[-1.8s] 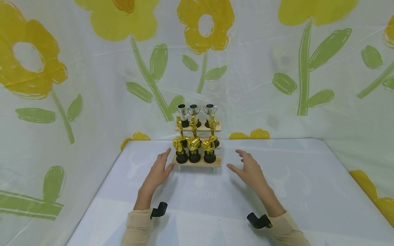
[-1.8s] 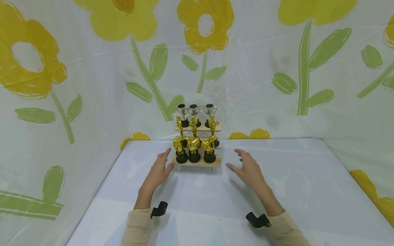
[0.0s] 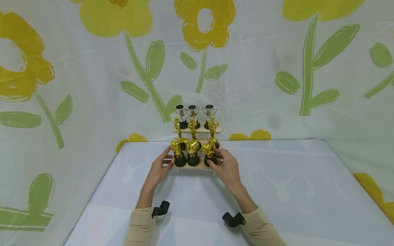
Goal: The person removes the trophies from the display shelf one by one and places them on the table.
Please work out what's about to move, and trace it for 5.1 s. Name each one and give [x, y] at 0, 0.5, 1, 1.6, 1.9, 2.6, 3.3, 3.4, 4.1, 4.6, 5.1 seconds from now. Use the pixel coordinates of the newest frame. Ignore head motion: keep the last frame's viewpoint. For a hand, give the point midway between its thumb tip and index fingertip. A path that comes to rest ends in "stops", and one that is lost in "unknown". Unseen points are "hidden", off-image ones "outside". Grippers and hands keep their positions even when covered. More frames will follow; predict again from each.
gold thumbs-up trophy: [210, 153] [215, 154] [228, 150] [229, 145] stops
right hand: [210, 157] [216, 157] [229, 153] [230, 147] [231, 147] [231, 148] [233, 150] [233, 151] [228, 159] [213, 158] [195, 158]

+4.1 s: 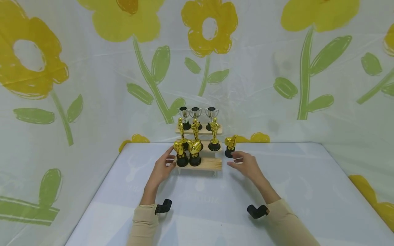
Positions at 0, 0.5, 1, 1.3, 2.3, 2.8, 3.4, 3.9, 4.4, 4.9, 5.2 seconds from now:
gold thumbs-up trophy: [195, 153] [195, 153] [195, 153] [194, 153] [194, 153] [194, 154] [194, 154] [197, 155] [208, 157] [221, 157] [228, 156]
right hand: [229, 159] [215, 158] [197, 158] [194, 158] [191, 159] [191, 158] [191, 159] [194, 159] [204, 162] [219, 161] [225, 160]

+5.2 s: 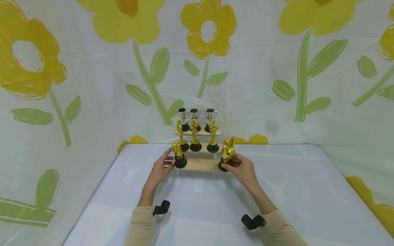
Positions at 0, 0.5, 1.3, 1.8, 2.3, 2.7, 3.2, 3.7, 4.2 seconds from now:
gold thumbs-up trophy: [227, 158] [234, 157] [242, 153] [241, 150] stops
right hand: [223, 162] [231, 160] [241, 156] [241, 152] [241, 151] [241, 152] [240, 151] [241, 155] [238, 160]

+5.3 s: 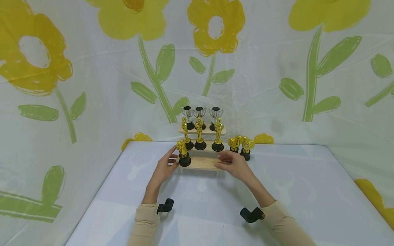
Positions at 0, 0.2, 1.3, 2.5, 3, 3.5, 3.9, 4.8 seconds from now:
gold thumbs-up trophy: [183, 154] [183, 154] [183, 153] [183, 154] [183, 155] [184, 156] [185, 155] [206, 158]
right hand: [215, 160] [208, 159] [182, 155] [183, 157] [182, 156] [183, 157] [184, 157] [204, 160]

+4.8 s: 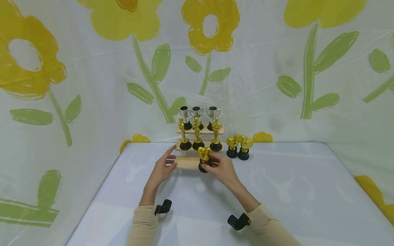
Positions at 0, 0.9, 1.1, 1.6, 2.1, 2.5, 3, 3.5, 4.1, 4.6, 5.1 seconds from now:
gold thumbs-up trophy: [204, 159] [245, 155] [250, 155] [258, 151] stops
right hand: [202, 161] [243, 158] [250, 157] [258, 152] [258, 151] [258, 151] [259, 152] [260, 152] [252, 158] [241, 155] [226, 145]

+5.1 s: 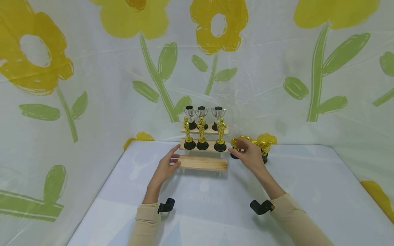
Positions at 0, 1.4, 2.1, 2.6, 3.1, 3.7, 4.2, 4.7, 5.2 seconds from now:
gold figure statuette trophy: [220, 134] [219, 135] [222, 136] [237, 143] [240, 150] [238, 155] stops
right hand: [231, 145] [216, 141] [219, 144] [231, 149] [236, 156] [234, 161] stops

